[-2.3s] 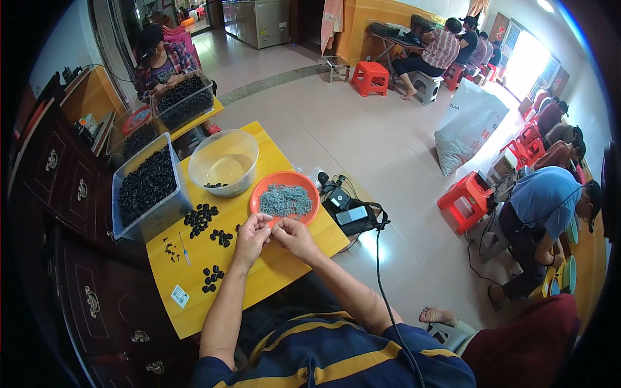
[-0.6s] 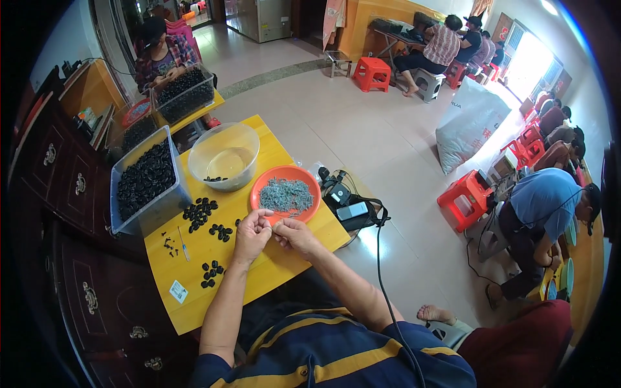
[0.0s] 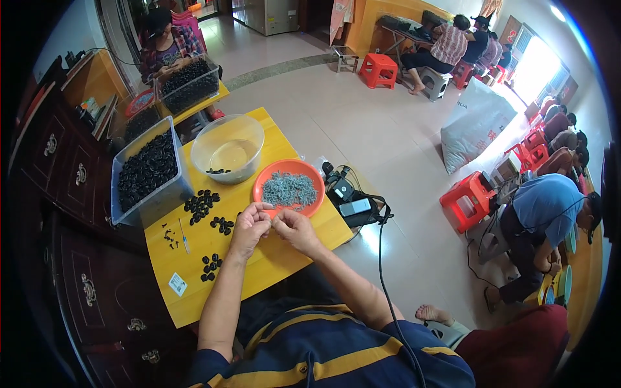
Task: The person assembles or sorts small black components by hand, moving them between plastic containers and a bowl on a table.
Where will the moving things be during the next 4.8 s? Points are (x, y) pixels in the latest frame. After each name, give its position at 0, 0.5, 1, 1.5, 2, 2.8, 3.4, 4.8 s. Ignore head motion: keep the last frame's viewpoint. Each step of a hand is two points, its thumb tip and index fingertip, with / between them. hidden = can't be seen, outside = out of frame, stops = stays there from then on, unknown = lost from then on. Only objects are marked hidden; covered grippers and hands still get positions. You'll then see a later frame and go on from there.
left hand: (269, 222)/(270, 206) (273, 222)/(274, 205) (271, 219)/(271, 205) (268, 220)/(266, 206) (268, 220)/(268, 208) (274, 220)/(276, 219) (268, 227)/(271, 228) (262, 240)/(263, 246)
right hand: (275, 220)/(277, 225) (276, 219)/(278, 226) (274, 216)/(276, 223) (273, 216)/(273, 223) (273, 216)/(273, 222) (279, 215)/(278, 222) (275, 224)/(274, 230) (269, 240)/(271, 241)

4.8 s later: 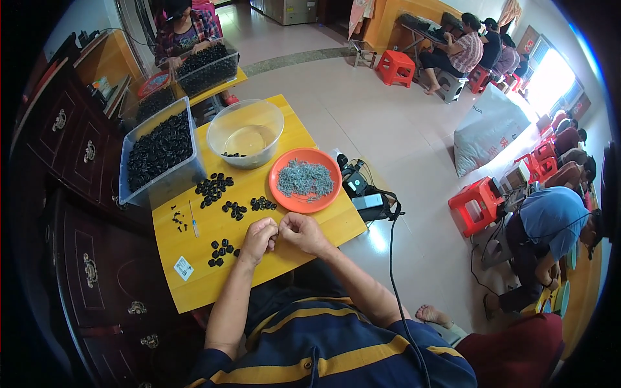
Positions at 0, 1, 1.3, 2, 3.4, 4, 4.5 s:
right hand: (281, 228)/(283, 229) (284, 230)/(286, 229) (299, 211)/(302, 212) (309, 195)/(312, 194) (286, 223)/(284, 228) (282, 225)/(279, 229) (282, 227)/(280, 226)

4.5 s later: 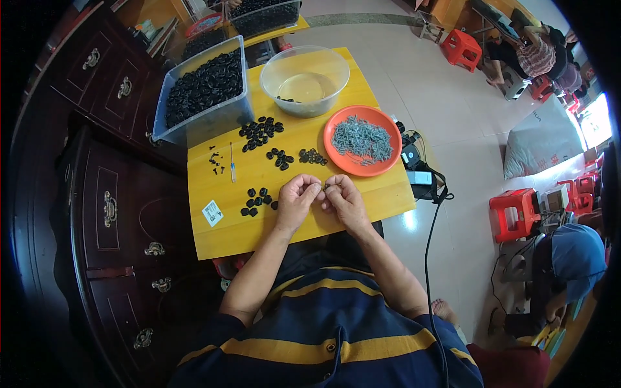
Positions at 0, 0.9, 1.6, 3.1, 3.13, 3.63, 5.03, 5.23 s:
small black plastic buckle base: (324, 187) (325, 185) (335, 179) (339, 178) (338, 178) (340, 176) (322, 179) (320, 180)
small black plastic buckle cap: hidden hidden hidden hidden hidden (308, 161) (306, 179) (306, 179)
left hand: (317, 184)/(319, 184) (318, 185)/(320, 186) (317, 171)/(316, 163) (312, 159)/(311, 157) (311, 159)/(310, 157) (306, 163)/(306, 162) (305, 185)/(308, 170) (304, 187)/(308, 171)
right hand: (329, 186)/(327, 184) (327, 187)/(326, 184) (336, 183)/(336, 178) (340, 179)/(339, 174) (340, 179)/(339, 173) (341, 177)/(341, 172) (326, 180)/(324, 174) (323, 183)/(321, 176)

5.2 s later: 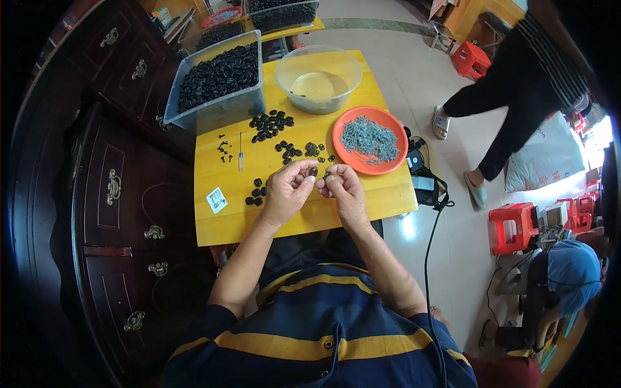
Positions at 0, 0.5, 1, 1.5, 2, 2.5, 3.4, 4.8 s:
bunch of black plastic buckles: (256, 193) (256, 193) (256, 193) (256, 193) (256, 193) (256, 193) (256, 193) (304, 226)
small black plastic buckle base: (327, 175) (323, 175) (319, 179) (318, 178) (315, 180) (310, 184) (303, 189) hidden
small black plastic buckle cap: (313, 172) (317, 174) (317, 178) (318, 177) (315, 179) (310, 183) (302, 188) hidden
left hand: (311, 179)/(316, 164) (314, 181)/(319, 167) (313, 183)/(320, 170) (318, 187)/(320, 163) (315, 186)/(315, 171) (310, 190)/(312, 176) (303, 194)/(302, 184) (304, 232)/(302, 210)
right hand: (330, 177)/(328, 171) (327, 177)/(324, 172) (323, 180)/(319, 175) (324, 176)/(318, 176) (325, 177)/(319, 177) (319, 180)/(314, 181) (312, 186)/(309, 188) (296, 229)/(282, 233)

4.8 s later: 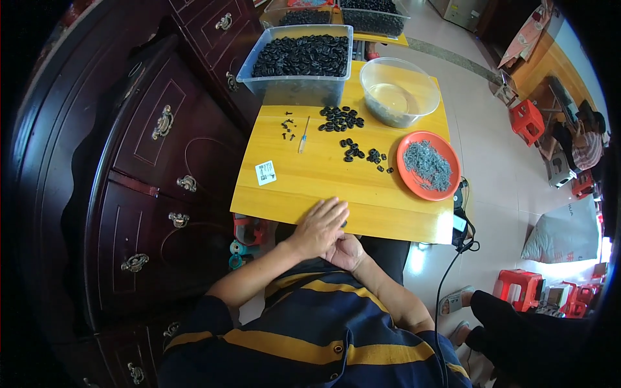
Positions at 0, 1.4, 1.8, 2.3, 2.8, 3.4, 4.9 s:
bunch of black plastic buckles: (343, 226) (321, 82) hidden hidden hidden hidden hidden
left hand: (341, 232)/(347, 210) (286, 205)/(289, 201) (291, 205)/(293, 200) (360, 181)/(364, 172) (380, 170)/(378, 167) (389, 188)/(392, 188) (406, 192)/(408, 189)
right hand: (333, 226)/(318, 226) (332, 74)/(311, 73) (340, 131)/(326, 134) (382, 192)/(378, 194) (378, 193)/(375, 195) (394, 192)/(391, 194) (374, 203)/(375, 202)

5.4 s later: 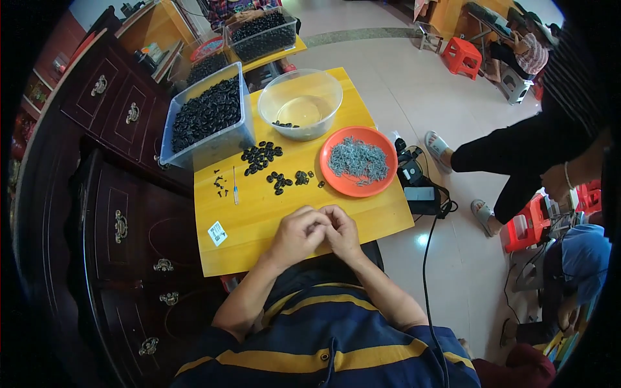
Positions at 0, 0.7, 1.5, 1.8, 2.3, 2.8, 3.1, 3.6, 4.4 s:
small black plastic insert: hidden (315, 219) (311, 211) (313, 215) (313, 204) (312, 210) (311, 211) stops
left hand: (322, 227)/(326, 224) (296, 222)/(301, 220) (295, 217)/(294, 211) (298, 217)/(295, 211) (298, 209)/(296, 201) (303, 212)/(301, 204) stops
right hand: (320, 220)/(319, 217) (315, 218)/(313, 215) (312, 212)/(311, 209) (314, 215)/(312, 211) (317, 208)/(314, 202) (315, 213)/(311, 208) stops

